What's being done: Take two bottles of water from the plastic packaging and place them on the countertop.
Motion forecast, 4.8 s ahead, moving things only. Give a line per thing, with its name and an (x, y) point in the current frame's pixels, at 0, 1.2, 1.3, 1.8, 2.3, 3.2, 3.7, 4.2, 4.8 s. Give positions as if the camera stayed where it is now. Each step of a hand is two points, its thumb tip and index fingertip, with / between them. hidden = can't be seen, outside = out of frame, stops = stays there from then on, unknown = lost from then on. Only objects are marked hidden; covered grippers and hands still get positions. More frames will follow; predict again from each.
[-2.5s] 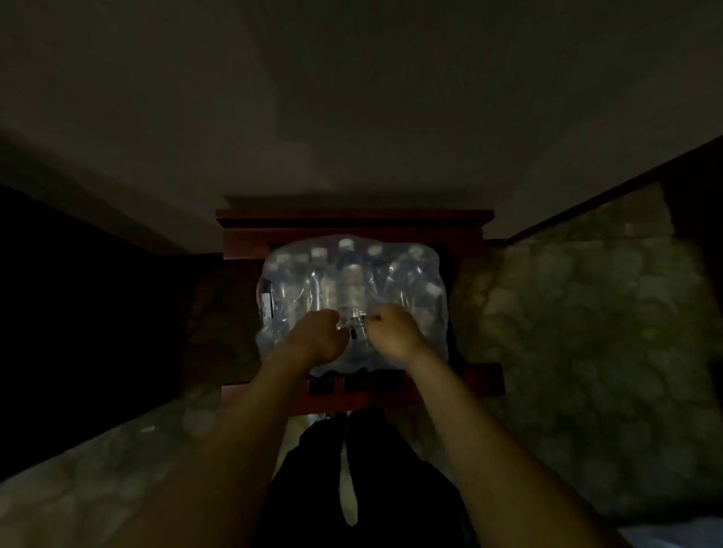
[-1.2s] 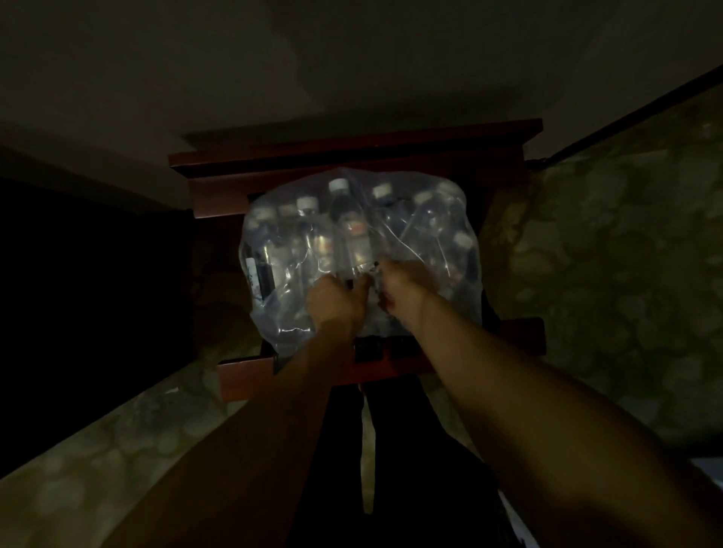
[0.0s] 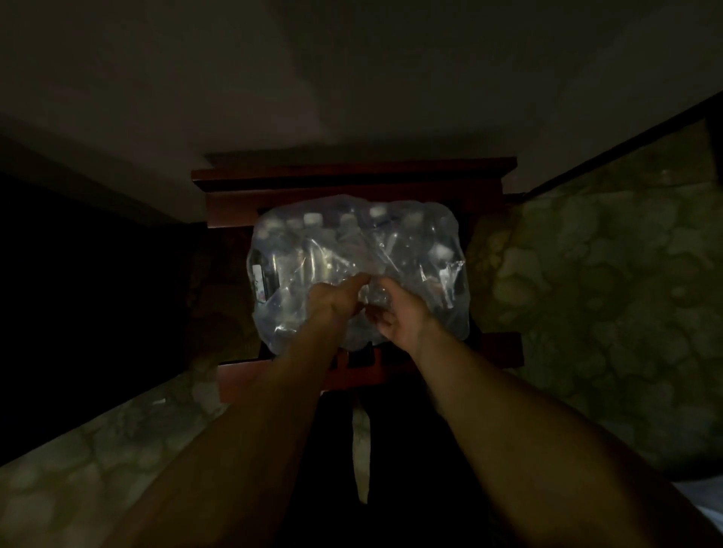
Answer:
clear water bottle with white cap: (355, 266) (344, 378) (353, 380) hidden hidden hidden hidden hidden hidden
clear water bottle with white cap: (382, 277) (415, 349) (425, 355) hidden hidden hidden hidden hidden hidden
left hand: (372, 275)/(356, 289) (370, 398)/(386, 383) (376, 407)/(386, 375) unknown
right hand: (368, 277)/(365, 284) (381, 356)/(408, 339) (396, 374)/(417, 339) unknown

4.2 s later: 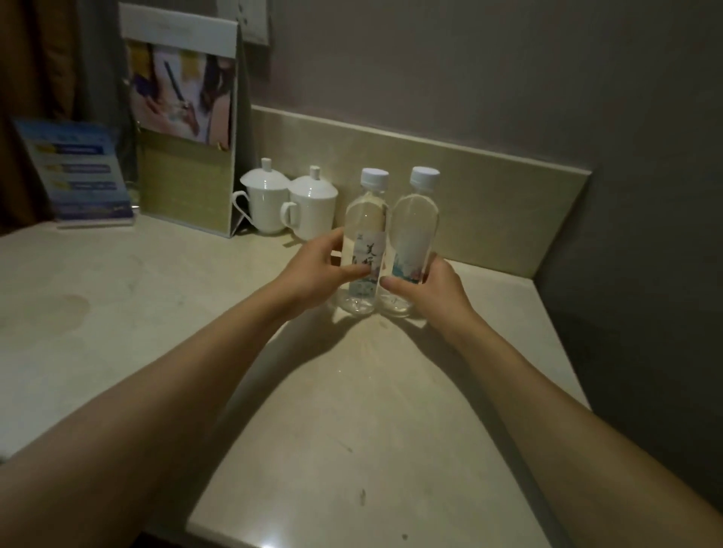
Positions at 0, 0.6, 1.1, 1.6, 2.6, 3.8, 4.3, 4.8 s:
clear water bottle with white cap: (365, 243) (369, 238) (360, 219) (360, 210) (357, 197) stops
clear water bottle with white cap: (410, 242) (412, 241) (401, 226) (398, 217) (390, 203) stops
left hand: (370, 268)/(372, 241) (380, 271)/(365, 237) (367, 249)/(353, 238) (364, 238)/(341, 245) (358, 222)/(341, 232) (359, 221)/(342, 231) (358, 222)/(343, 232) (350, 227)/(345, 239)
right hand: (379, 282)/(402, 259) (383, 278)/(408, 262) (372, 260)/(406, 253) (374, 246)/(405, 236) (369, 228)/(395, 223) (370, 228)/(395, 219) (369, 227)/(397, 222) (380, 227)/(401, 226)

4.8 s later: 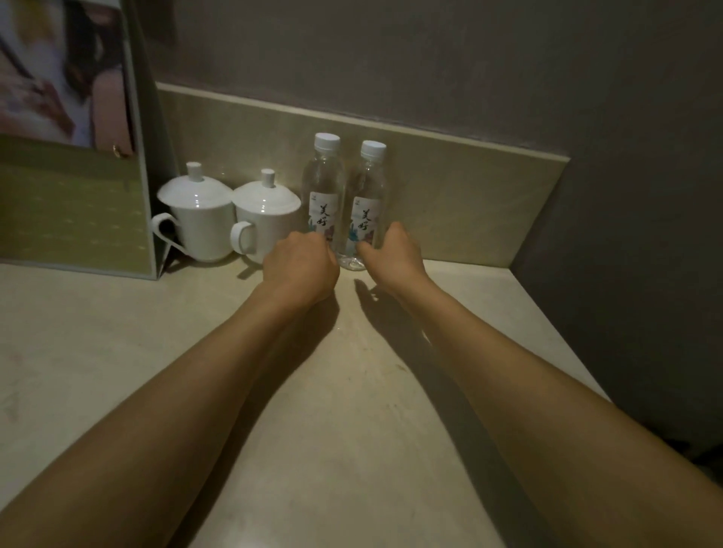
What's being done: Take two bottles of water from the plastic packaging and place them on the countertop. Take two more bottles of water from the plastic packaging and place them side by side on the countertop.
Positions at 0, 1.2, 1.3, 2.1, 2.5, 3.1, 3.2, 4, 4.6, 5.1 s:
clear water bottle with white cap: hidden hidden hidden hidden hidden hidden hidden (631, 502) (663, 501) (690, 509)
clear water bottle with white cap: hidden hidden hidden hidden hidden hidden hidden (647, 520) (671, 519) (698, 513)
left hand: (324, 244)/(318, 258) outside outside outside outside/(715, 513) (673, 518)/(672, 531) (668, 518)/(663, 528) (662, 525)/(654, 541) (676, 503)/(671, 523) (698, 503)/(697, 532)
right hand: (361, 239)/(381, 233) outside outside outside outside (689, 519)/(683, 531) (680, 516)/(674, 529) outside (668, 526)/(669, 537) (688, 516)/(691, 528)

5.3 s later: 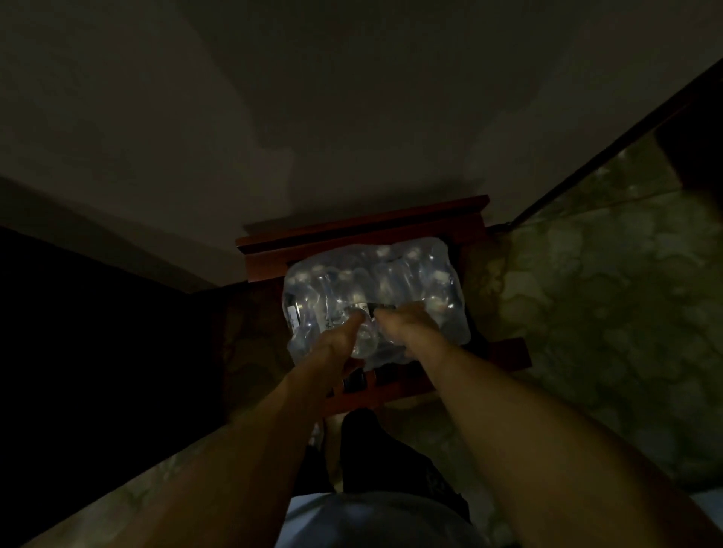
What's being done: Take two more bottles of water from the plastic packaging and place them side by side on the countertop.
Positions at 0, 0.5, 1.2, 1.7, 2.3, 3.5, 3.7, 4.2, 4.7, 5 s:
clear water bottle with white cap: (357, 320) (352, 338) (234, 162) hidden hidden hidden hidden outside outside outside
clear water bottle with white cap: (393, 307) (381, 344) (241, 184) hidden hidden hidden hidden hidden hidden hidden
left hand: (363, 308)/(366, 332) (351, 324)/(359, 351) (164, 288)/(211, 277) unknown
right hand: (373, 308)/(396, 319) (356, 313)/(372, 330) (241, 223)/(259, 209) unknown

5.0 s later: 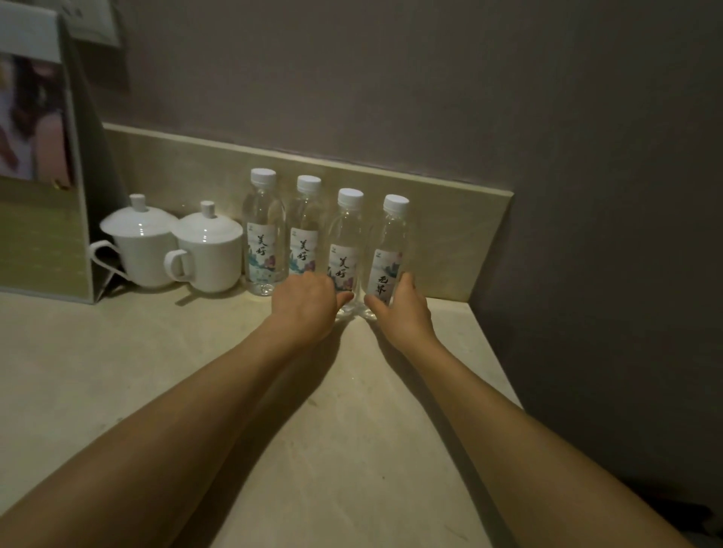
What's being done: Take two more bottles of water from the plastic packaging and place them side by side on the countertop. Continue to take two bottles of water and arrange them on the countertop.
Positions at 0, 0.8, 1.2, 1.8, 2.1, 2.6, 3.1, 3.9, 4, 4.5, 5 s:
left hand: (350, 288)/(320, 291) (349, 277)/(324, 281) (349, 276)/(325, 280) (349, 276)/(324, 282) (349, 276)/(323, 282) (350, 282)/(323, 283) (381, 285)/(361, 305) (702, 388)/(659, 377) outside/(713, 408) outside outside
right hand: (368, 294)/(391, 283) (367, 284)/(390, 276) (368, 283)/(391, 276) (368, 283)/(393, 273) (369, 284)/(392, 276) (368, 285)/(393, 276) (408, 280)/(431, 270) outside outside outside outside

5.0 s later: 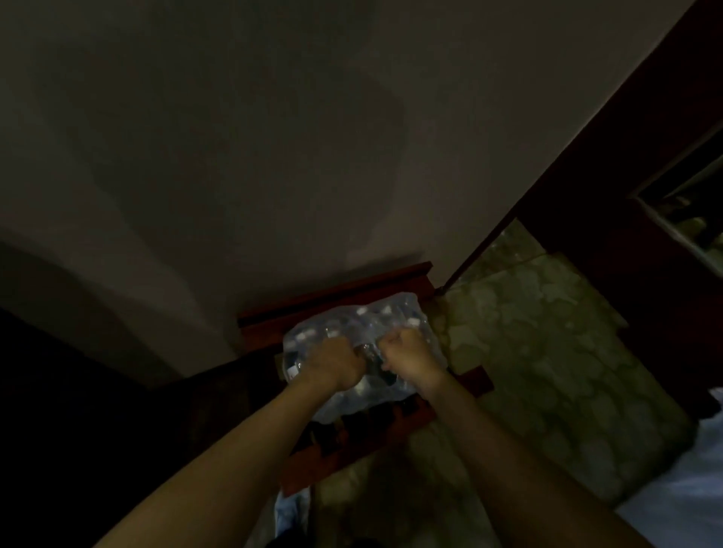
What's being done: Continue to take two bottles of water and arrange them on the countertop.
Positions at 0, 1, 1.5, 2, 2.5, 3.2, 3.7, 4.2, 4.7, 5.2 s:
clear water bottle with white cap: hidden hidden hidden (329, 375) (341, 374) (364, 358) (373, 360) (385, 350) (305, 317) hidden
clear water bottle with white cap: hidden hidden hidden (355, 354) (364, 360) (385, 356) (400, 349) (412, 326) (345, 262) hidden
left hand: (362, 350)/(350, 354) (367, 378)/(327, 372) (346, 374)/(312, 385) (343, 378)/(322, 389) (360, 369)/(356, 382) (366, 345)/(373, 352) (381, 340)/(383, 359) (377, 323)/(400, 345) (339, 329)/(342, 339) unknown
right hand: (383, 345)/(382, 360) (357, 368)/(356, 376) unknown

